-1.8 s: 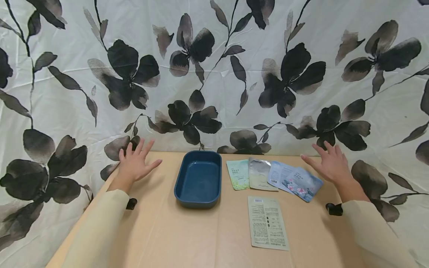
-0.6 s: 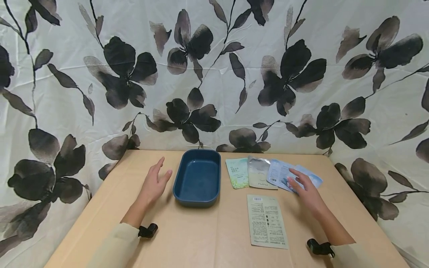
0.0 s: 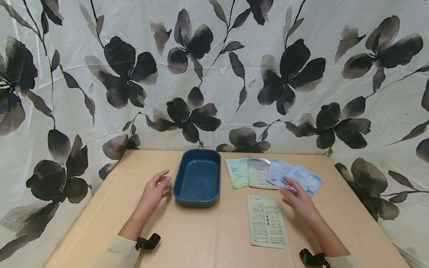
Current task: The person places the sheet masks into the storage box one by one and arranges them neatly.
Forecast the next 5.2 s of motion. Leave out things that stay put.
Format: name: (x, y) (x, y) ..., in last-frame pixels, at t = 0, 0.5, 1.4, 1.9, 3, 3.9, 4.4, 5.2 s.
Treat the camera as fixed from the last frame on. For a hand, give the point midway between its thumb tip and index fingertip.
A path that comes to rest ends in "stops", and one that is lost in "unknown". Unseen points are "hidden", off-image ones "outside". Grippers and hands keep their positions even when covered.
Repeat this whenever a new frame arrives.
left hand: (167, 174) (171, 181) (174, 183) stops
right hand: (282, 182) (273, 191) (269, 200) (269, 201) (271, 203) (269, 203) (268, 203) (265, 202)

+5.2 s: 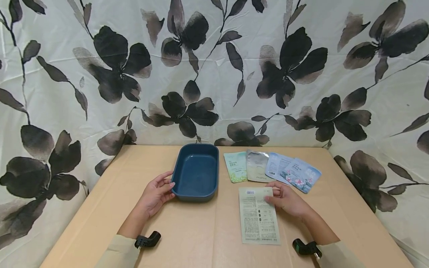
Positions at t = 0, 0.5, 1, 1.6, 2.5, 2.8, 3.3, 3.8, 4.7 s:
cream sheet mask packet with printed text: (259, 215) (257, 214) (255, 213) (248, 207) (238, 198) (234, 194) (226, 186) (217, 180) (202, 174)
right hand: (263, 196) (260, 196) (257, 194) (251, 190) (243, 181) (240, 177) (233, 169) (225, 164) (211, 157)

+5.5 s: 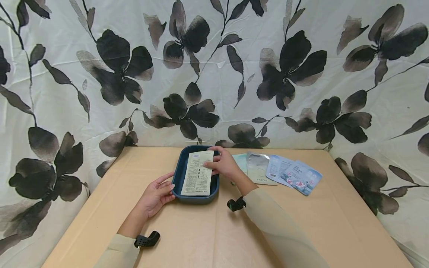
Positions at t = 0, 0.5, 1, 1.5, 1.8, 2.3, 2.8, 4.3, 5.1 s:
right hand: (204, 157) (202, 159) (205, 159) (207, 158) (208, 158) (209, 160) (217, 164) (258, 179) (291, 176)

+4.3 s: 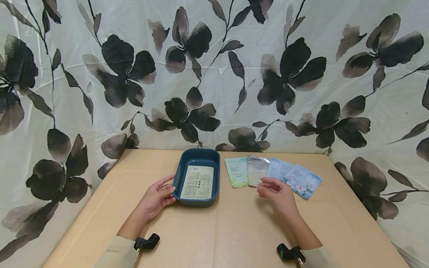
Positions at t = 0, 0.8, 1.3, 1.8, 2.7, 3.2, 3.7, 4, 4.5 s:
right hand: (258, 185) (292, 182) (303, 179) (309, 177) (315, 178) stops

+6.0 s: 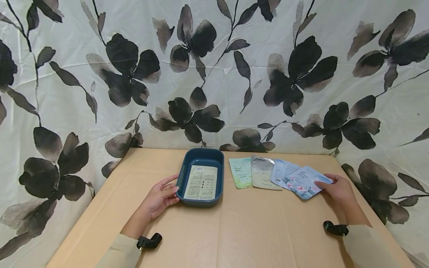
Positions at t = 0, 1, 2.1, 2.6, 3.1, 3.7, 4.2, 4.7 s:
blue floral sheet mask packet: (308, 182) (307, 183) (306, 185) (301, 188) (295, 190) (287, 187) (277, 186) (269, 187)
right hand: (323, 180) (321, 178) (319, 180) (315, 182) (309, 183) (299, 179) (289, 177) (281, 176)

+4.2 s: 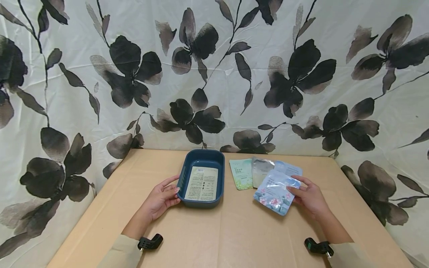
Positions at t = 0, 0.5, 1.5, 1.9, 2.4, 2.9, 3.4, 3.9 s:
blue floral sheet mask packet: (278, 192) (269, 192) (250, 187) (243, 185) (233, 184) (222, 183) (216, 179) (210, 178)
right hand: (290, 183) (281, 182) (260, 175) (253, 172) (243, 170) (231, 169) (224, 164) (217, 163)

